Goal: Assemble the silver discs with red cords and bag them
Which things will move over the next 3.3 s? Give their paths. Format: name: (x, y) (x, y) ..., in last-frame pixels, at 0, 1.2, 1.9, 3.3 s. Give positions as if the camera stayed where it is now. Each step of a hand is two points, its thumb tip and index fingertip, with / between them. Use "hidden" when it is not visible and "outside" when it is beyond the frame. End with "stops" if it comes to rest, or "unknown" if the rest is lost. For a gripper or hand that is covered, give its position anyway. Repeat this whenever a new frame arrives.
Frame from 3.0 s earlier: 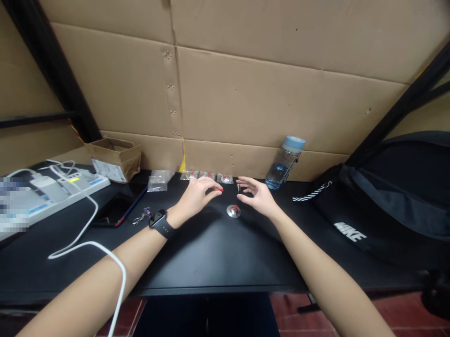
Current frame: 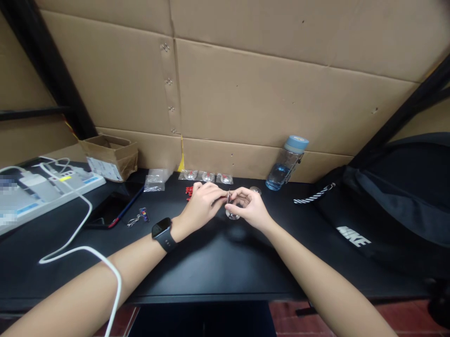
silver disc: (229, 198) (227, 197) (249, 201) (252, 216)
left hand: (226, 198)/(228, 198) (222, 199)/(225, 199) (229, 211)/(233, 206) (226, 210)/(222, 213)
right hand: (227, 209)/(233, 201) (230, 201)/(229, 205) (253, 203)/(257, 206) (255, 215)/(255, 215)

